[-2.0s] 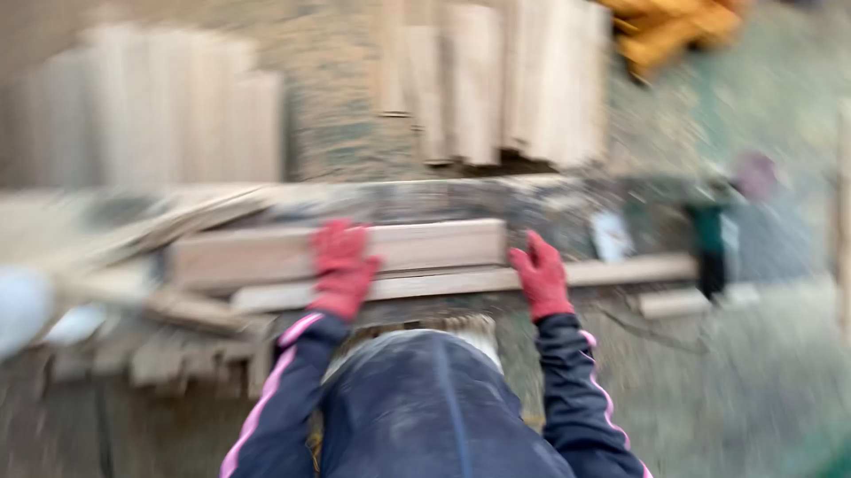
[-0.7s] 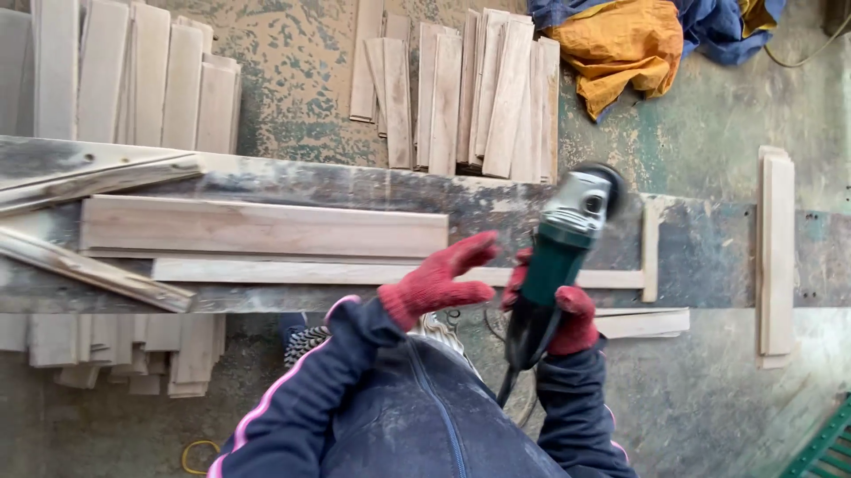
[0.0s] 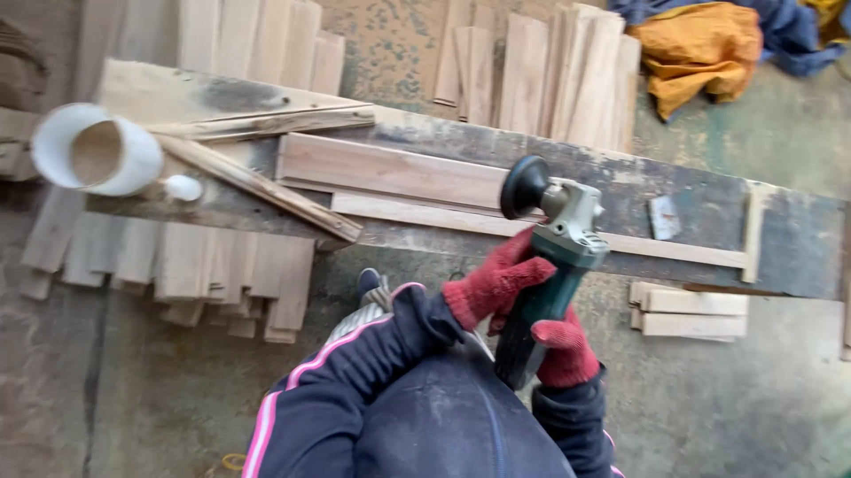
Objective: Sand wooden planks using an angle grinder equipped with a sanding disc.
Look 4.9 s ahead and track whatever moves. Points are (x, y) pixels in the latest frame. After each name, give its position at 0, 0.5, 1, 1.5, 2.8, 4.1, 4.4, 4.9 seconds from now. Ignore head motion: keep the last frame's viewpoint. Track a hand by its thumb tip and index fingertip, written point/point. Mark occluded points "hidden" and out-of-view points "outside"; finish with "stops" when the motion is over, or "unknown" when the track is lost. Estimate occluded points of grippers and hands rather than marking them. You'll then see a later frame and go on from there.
green and silver angle grinder: (552, 263) (555, 270) (484, 229) (458, 224) (439, 223) (438, 222) (429, 221) (421, 225)
left hand: (560, 261)/(559, 220) (590, 309)/(584, 262) (520, 254)/(502, 232) (492, 250)/(478, 235) (473, 237)/(459, 228) (472, 234)/(460, 227) (461, 232)/(451, 227) (451, 234)/(441, 228)
right hand: (527, 335)/(519, 293) (512, 330)/(532, 295) (463, 296)/(481, 267) (439, 281)/(458, 264) (430, 274)/(446, 256) (424, 272)/(443, 256) (416, 274)/(435, 254) (413, 272)/(430, 260)

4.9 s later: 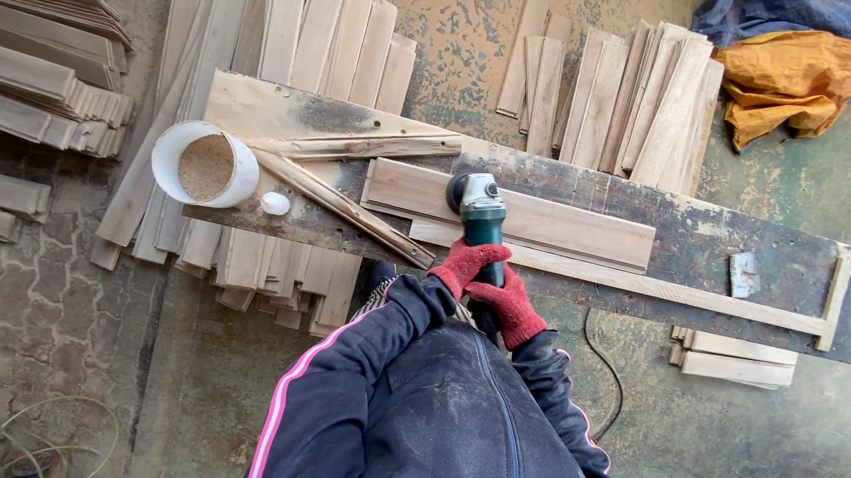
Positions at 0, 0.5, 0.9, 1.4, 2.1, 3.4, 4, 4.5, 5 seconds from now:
green and silver angle grinder: (481, 243) (534, 252) (505, 246) (464, 240) (444, 235) (497, 247) (508, 247) (499, 247) (441, 236)
left hand: (503, 249)/(489, 240) (554, 272)/(540, 258) (526, 259)/(513, 249) (488, 247)/(476, 241) (462, 239)/(457, 237) (522, 259)/(509, 249) (529, 256)/(516, 246) (520, 253)/(508, 244) (465, 231)/(453, 225)
right hand: (465, 290)/(481, 277) (508, 291)/(520, 287) (483, 290)/(497, 277) (452, 287)/(466, 272) (431, 284)/(445, 267) (474, 292)/(489, 281) (483, 293)/(497, 282) (476, 294)/(489, 283) (432, 287)/(447, 272)

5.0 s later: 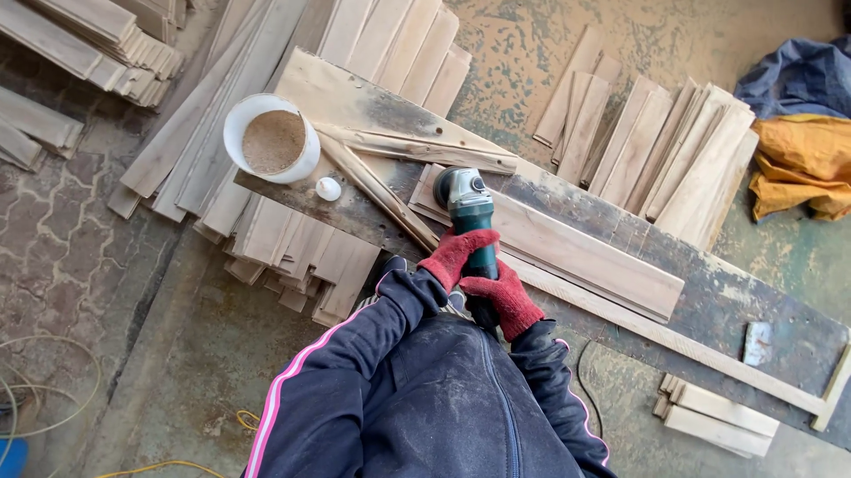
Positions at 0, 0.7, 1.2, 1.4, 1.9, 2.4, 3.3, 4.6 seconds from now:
green and silver angle grinder: (472, 236) (497, 255) (527, 272) (510, 271) (559, 277) (528, 257) (543, 260) (481, 238)
left hand: (496, 235)/(481, 228) (526, 259)/(509, 251) (554, 279)/(539, 269) (542, 276)/(525, 268) (581, 286)/(565, 276) (552, 260)/(537, 254) (563, 261)/(549, 255) (508, 233)/(494, 230)
right hand: (459, 283)/(474, 272) (478, 300)/(490, 290) (502, 308)/(512, 305) (495, 312)/(506, 303) (530, 304)/(538, 303) (507, 286)/(517, 289) (518, 279)/(525, 288) (461, 271)/(472, 272)

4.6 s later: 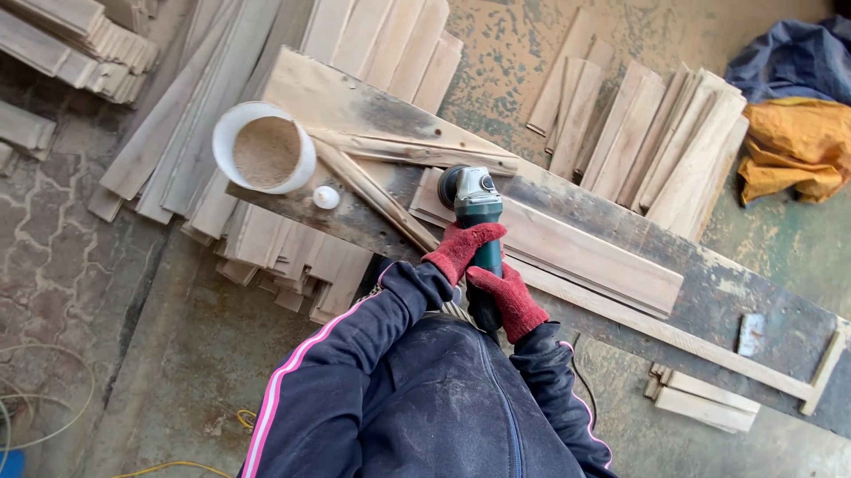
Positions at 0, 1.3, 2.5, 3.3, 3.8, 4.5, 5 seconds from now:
green and silver angle grinder: (479, 236) (477, 237) (520, 253) (470, 235) (520, 257) (533, 257) (469, 237)
left hand: (507, 230)/(492, 226) (505, 230)/(488, 224) (543, 254)/(531, 245) (500, 229)/(485, 225) (542, 256)/(530, 248) (553, 258)/(538, 250) (499, 233)/(482, 229)
right hand: (459, 273)/(471, 273) (455, 272)/(468, 272) (494, 280)/(502, 287) (445, 273)/(460, 273) (494, 283)/(504, 290) (505, 284)/(513, 290) (449, 277)/(463, 276)

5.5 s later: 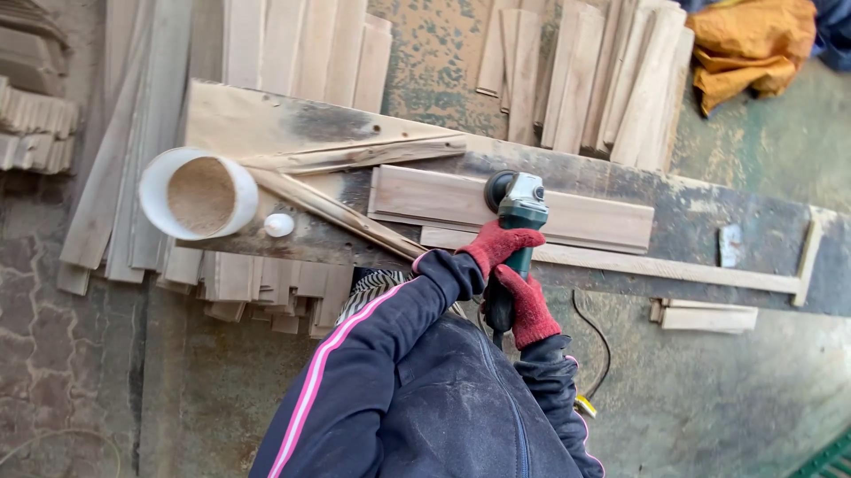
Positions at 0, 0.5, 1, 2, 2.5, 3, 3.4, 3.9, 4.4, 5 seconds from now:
green and silver angle grinder: (515, 242) (478, 239) (415, 251) (423, 227) (479, 230) (489, 242) (479, 243) (470, 239) (466, 238) (432, 225)
wide grooved wooden plank: (512, 210) (512, 210) (509, 177) (477, 194) (505, 192) (496, 207) stops
left hand: (540, 238)/(526, 229) (503, 235)/(491, 231) (431, 268)/(436, 243) (447, 244)/(438, 217) (504, 244)/(497, 228) (522, 246)/(503, 234) (508, 245)/(492, 235) (497, 236)/(480, 230) (487, 237)/(471, 230) (460, 219)/(444, 213)
right hand: (490, 268)/(496, 277) (458, 281)/(470, 278) (585, 183)/(610, 179) (608, 206)/(617, 227) (630, 195)/(666, 197) (464, 288)/(488, 273) (450, 284)/(477, 272) (444, 284)/(468, 273) (437, 284)/(461, 272) (408, 279)/(435, 262)

